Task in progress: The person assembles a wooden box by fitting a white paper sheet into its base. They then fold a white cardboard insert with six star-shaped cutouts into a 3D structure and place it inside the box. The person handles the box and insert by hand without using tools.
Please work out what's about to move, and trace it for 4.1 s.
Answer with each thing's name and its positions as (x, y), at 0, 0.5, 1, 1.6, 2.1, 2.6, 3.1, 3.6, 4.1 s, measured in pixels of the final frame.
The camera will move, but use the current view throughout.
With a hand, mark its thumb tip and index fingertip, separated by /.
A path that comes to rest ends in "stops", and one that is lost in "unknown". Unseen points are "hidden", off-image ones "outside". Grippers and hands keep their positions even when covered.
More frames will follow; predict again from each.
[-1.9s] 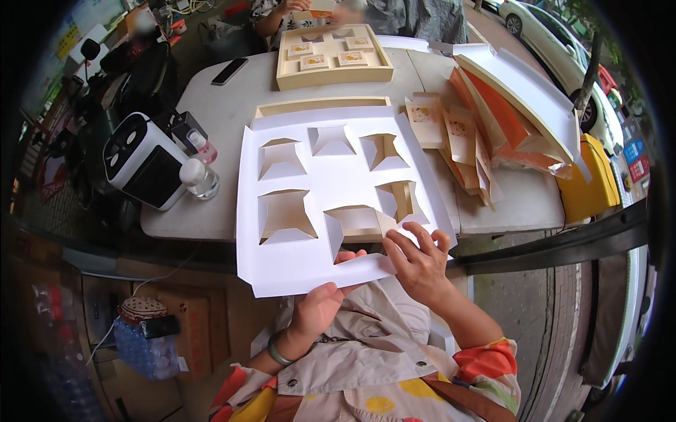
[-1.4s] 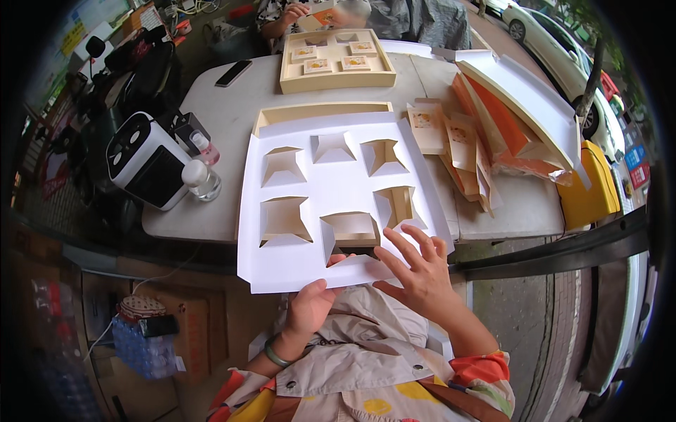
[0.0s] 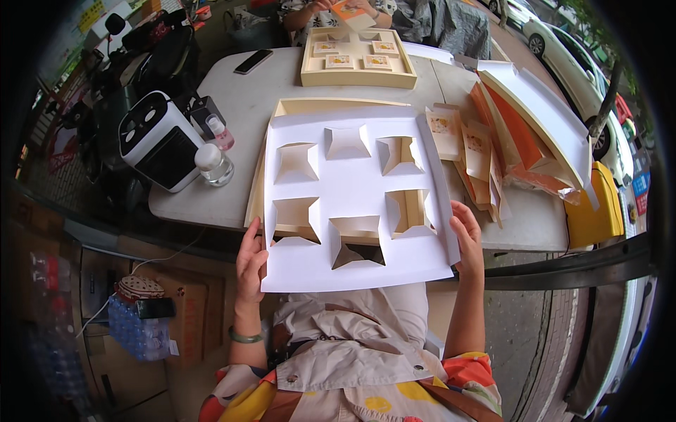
white cardboard insert with six cutouts: (353, 190) (358, 180) (368, 117) (366, 135) (371, 130) (368, 147) (369, 150) (364, 155) (352, 67)
left hand: (264, 250)/(260, 219) (241, 247)/(247, 206) (183, 140)/(185, 96) (226, 141)/(222, 111) (255, 145)/(196, 117) (267, 139)/(237, 109) (269, 146)/(237, 112) (254, 142)/(231, 124) (217, 126)/(191, 95)
right hand: (451, 218)/(447, 202) (479, 215)/(472, 194) (519, 148)/(545, 112) (482, 147)/(499, 113) (497, 95)/(498, 66) (468, 103)/(461, 84) (472, 104)/(467, 98) (433, 204)/(462, 180) (483, 120)/(495, 112)

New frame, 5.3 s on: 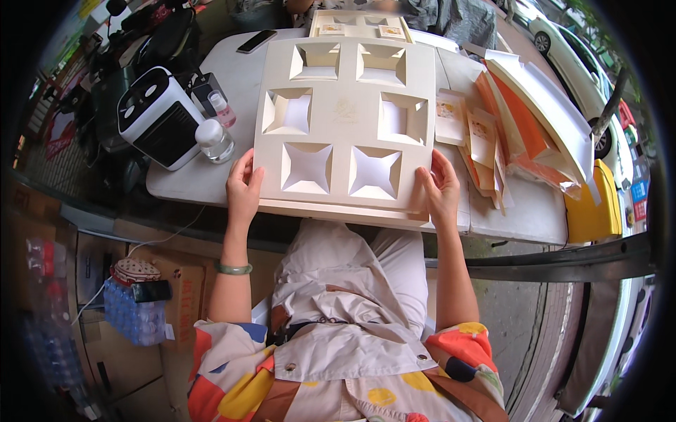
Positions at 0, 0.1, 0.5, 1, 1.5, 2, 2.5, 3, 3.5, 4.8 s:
white cardboard insert with six cutouts: (345, 116) (345, 117) (347, 124) (356, 140) (367, 158) (362, 161) (367, 165) stops
shallow wooden box base: (343, 211) (343, 211) (345, 213) (355, 224) (362, 246) (358, 246) (363, 248) (360, 251) stops
left hand: (260, 168)/(253, 151) (260, 170)/(253, 153) (264, 176)/(258, 158) (277, 187)/(268, 170) (287, 203)/(275, 179) (294, 106)/(276, 92) (300, 106)/(291, 95) (299, 100)/(295, 92) (300, 101)/(296, 92) (305, 105)/(300, 96)
right hand: (419, 167)/(429, 149) (418, 170)/(428, 152) (418, 177)/(429, 160) (428, 187)/(436, 170) (442, 202)/(450, 186) (427, 105)/(439, 97) (422, 108)/(427, 103) (423, 109)/(426, 103) (423, 106)/(425, 103) (420, 111)/(423, 108)

